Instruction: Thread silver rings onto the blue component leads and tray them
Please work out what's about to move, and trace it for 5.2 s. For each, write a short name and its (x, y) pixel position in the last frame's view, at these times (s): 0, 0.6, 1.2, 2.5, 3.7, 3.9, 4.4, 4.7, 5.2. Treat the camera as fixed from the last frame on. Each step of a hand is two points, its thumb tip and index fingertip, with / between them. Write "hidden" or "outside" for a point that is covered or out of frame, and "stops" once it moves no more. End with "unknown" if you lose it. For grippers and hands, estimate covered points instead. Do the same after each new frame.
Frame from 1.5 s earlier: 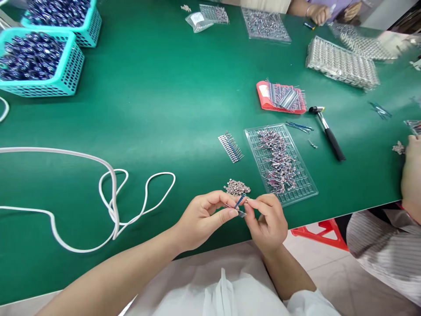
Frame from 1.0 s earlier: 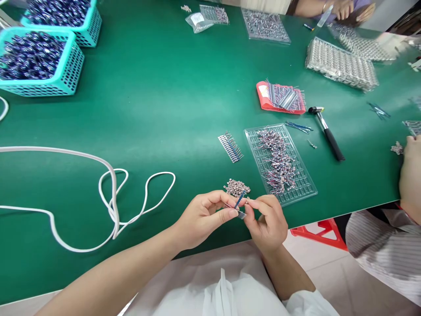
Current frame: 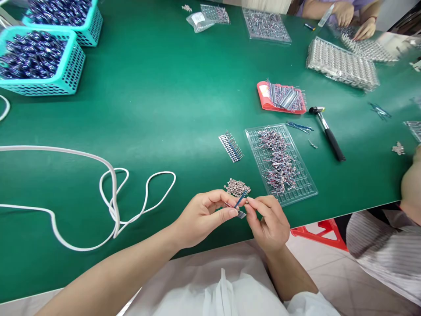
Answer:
blue component strip with leads: (239, 204) (243, 209) (242, 208) (236, 194) (238, 195) stops
tiny silver ring: (247, 199) (249, 201) (248, 200) (244, 204) (242, 205) (241, 205) (241, 207) stops
left hand: (239, 211)/(234, 212) (238, 214)/(238, 214) (237, 212)/(238, 213) (238, 203)/(233, 203) (235, 204)/(233, 206) (234, 204)/(234, 206) (233, 205)/(234, 209) stops
right hand: (249, 206)/(247, 201) (251, 205)/(249, 203) (250, 206)/(246, 203) (247, 209)/(244, 207) (245, 207)/(241, 208) (244, 208)/(241, 208) (245, 208)/(241, 209) (244, 208)/(240, 209) (242, 211)/(241, 211)

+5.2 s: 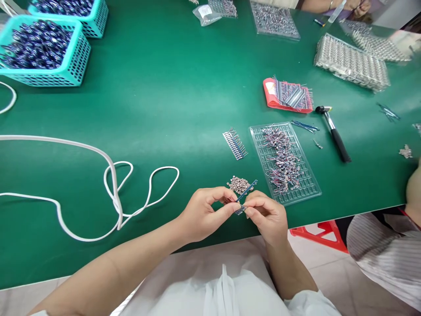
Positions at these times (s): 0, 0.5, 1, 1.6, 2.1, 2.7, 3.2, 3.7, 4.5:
blue component strip with leads: (243, 195) (243, 196) (244, 199) (245, 203) (247, 206) (247, 195) (245, 203) (239, 186) (235, 175)
small blue component with lead: hidden hidden hidden hidden hidden hidden (248, 211) (298, 187) hidden
left hand: (237, 204)/(237, 209) (237, 204)/(237, 209) (240, 209)/(238, 215) (239, 211)/(239, 217) (240, 214)/(239, 221) (242, 208)/(240, 210) (240, 207)/(241, 213) (238, 197)/(233, 199) (234, 189)/(230, 190)
right hand: (246, 209)/(245, 209) (247, 209)/(246, 210) (247, 215)/(246, 211) (246, 218)/(244, 213) (245, 219)/(244, 216) (251, 212)/(250, 209) (250, 209)/(250, 212) (294, 184)/(290, 185) (253, 197)/(247, 196)

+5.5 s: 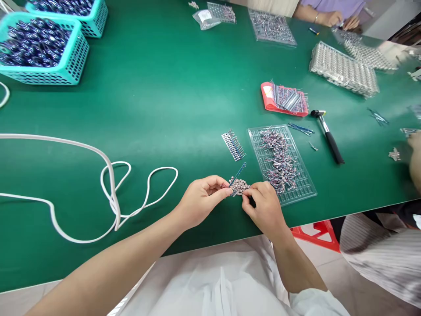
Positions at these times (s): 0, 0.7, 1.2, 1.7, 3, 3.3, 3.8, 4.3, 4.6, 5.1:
blue component strip with leads: (236, 176) (240, 195) (241, 196) (242, 200) (245, 213) (249, 213) (247, 209) (244, 204) (243, 206) (247, 214)
left hand: (233, 191)/(230, 192) (241, 206)/(237, 205) (243, 207)/(238, 207) (241, 209)/(236, 210) (240, 213)/(244, 218) (240, 213)/(244, 217) (238, 213)/(242, 216) (237, 210)/(239, 212) (236, 210)/(240, 212) (238, 213)/(245, 216)
right hand: (248, 195)/(244, 196) (252, 199)/(251, 198) (251, 198)/(250, 195) (250, 199)/(250, 198) (252, 201)/(251, 200) (253, 203)/(252, 203) (251, 203)/(251, 201) (250, 201)/(249, 204) (251, 201)/(251, 201) (252, 201)/(252, 200)

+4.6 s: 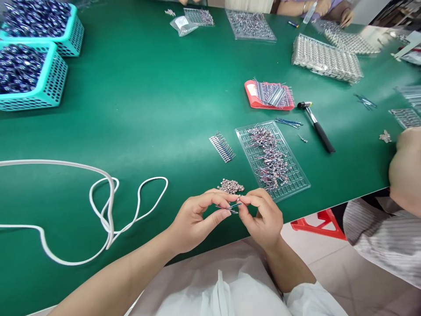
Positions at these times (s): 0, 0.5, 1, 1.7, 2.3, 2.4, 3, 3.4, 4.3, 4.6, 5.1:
blue component strip with leads: (233, 207) (236, 216) (235, 213) (227, 195) (230, 190) (230, 190) (231, 193) (230, 193) (231, 194) (232, 194) (236, 199)
tiny silver ring: (239, 198) (239, 198) (240, 197) (237, 200) (236, 202) (236, 202) (235, 202) (235, 204) (234, 203) (233, 207) hidden
left hand: (227, 212)/(230, 214) (228, 215)/(234, 218) (228, 215)/(232, 217) (230, 205)/(226, 206) (231, 203)/(225, 203) (231, 203)/(226, 202) (229, 203)/(226, 203) (228, 203)/(227, 204) (226, 202)/(226, 203) (227, 205)/(226, 208) (228, 210)/(228, 216)
right hand: (242, 201)/(241, 202) (242, 201)/(241, 201) (243, 202)/(241, 200) (240, 203)/(239, 202) (240, 204)/(239, 205) (240, 204)/(239, 205) (239, 205)/(239, 205) (238, 207)/(238, 207) (237, 205)/(237, 206) (235, 209)/(235, 208) (233, 217)/(234, 212)

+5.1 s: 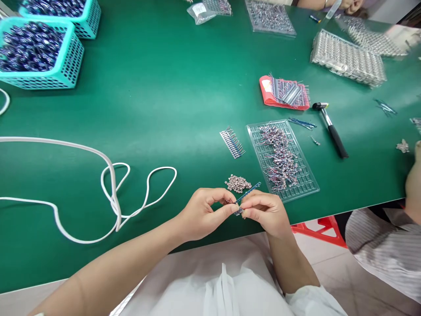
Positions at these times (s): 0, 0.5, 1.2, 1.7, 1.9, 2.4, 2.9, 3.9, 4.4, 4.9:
blue component strip with leads: (245, 196) (246, 197) (244, 190) (248, 198) (246, 203) (239, 193) (234, 173) (237, 172) (245, 190) (247, 205)
small blue component with lead: hidden hidden hidden (247, 206) (246, 210) (262, 188) (292, 184) hidden hidden hidden
left hand: (237, 206)/(235, 212) (238, 208)/(238, 216) (238, 203)/(237, 207) (238, 204)/(239, 206) (237, 204)/(237, 212) (234, 196)/(233, 201) (229, 186)/(226, 188) (231, 187)/(228, 188) (235, 197)/(235, 199) (235, 207)/(238, 209)
right hand: (241, 214)/(242, 209) (241, 216)/(242, 210) (244, 208)/(241, 206) (250, 207)/(247, 207) (248, 210)/(245, 210) (275, 192)/(270, 192) (286, 180)/(284, 173) (245, 193)/(240, 193) (248, 198)/(245, 200) (251, 199)/(249, 199)

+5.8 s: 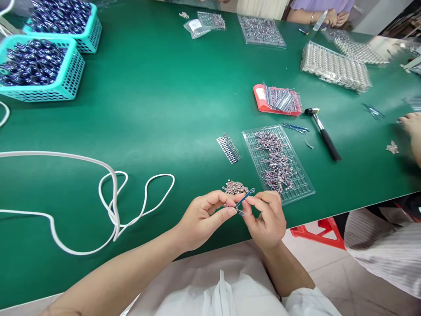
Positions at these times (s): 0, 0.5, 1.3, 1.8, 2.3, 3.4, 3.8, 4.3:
blue component strip with leads: (242, 201) (238, 189) (240, 189) (241, 191) (245, 193) (244, 194) (246, 193) (248, 202)
tiny silver ring: (245, 200) (244, 204) (241, 203) (239, 208) (238, 211) hidden hidden hidden
left hand: (235, 209)/(234, 210) (236, 202)/(231, 201) (233, 202)/(231, 203) (233, 205)/(232, 208) (231, 207)/(230, 213) (233, 210)/(231, 215) (233, 207)/(232, 211) (235, 210)/(235, 212)
right hand: (247, 201)/(245, 201) (246, 207)/(245, 206) (243, 206)/(243, 205) (242, 211)/(240, 209) (240, 214)/(239, 212) (238, 214)/(237, 213) (241, 212)/(239, 211) (246, 211)/(244, 212)

